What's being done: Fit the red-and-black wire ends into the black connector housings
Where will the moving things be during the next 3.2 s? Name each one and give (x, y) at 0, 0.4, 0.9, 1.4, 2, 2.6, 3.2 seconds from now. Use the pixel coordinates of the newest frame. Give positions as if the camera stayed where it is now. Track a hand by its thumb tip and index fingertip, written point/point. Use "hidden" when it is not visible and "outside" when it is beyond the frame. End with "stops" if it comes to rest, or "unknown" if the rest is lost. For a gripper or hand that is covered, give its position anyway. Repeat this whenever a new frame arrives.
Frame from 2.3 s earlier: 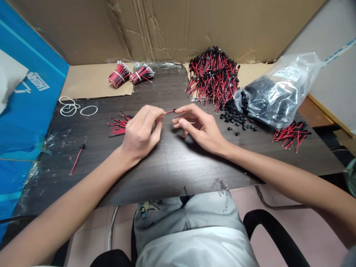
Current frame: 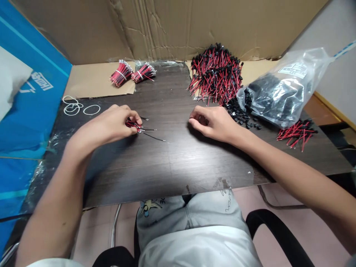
short wire with metal terminal: hidden hidden hidden hidden (142, 119) (170, 130) (172, 133)
left hand: (134, 129)/(139, 125) (142, 123)/(140, 125) (140, 117)/(140, 116) (144, 120)/(143, 120) (143, 121)/(143, 121) (175, 130)/(170, 125) (178, 135)/(174, 128)
right hand: (191, 122)/(193, 122) (191, 121)/(193, 122) (191, 120)/(192, 121) (191, 121)/(191, 121) (191, 120)/(192, 121) (178, 138)/(180, 128) (178, 135)/(182, 126)

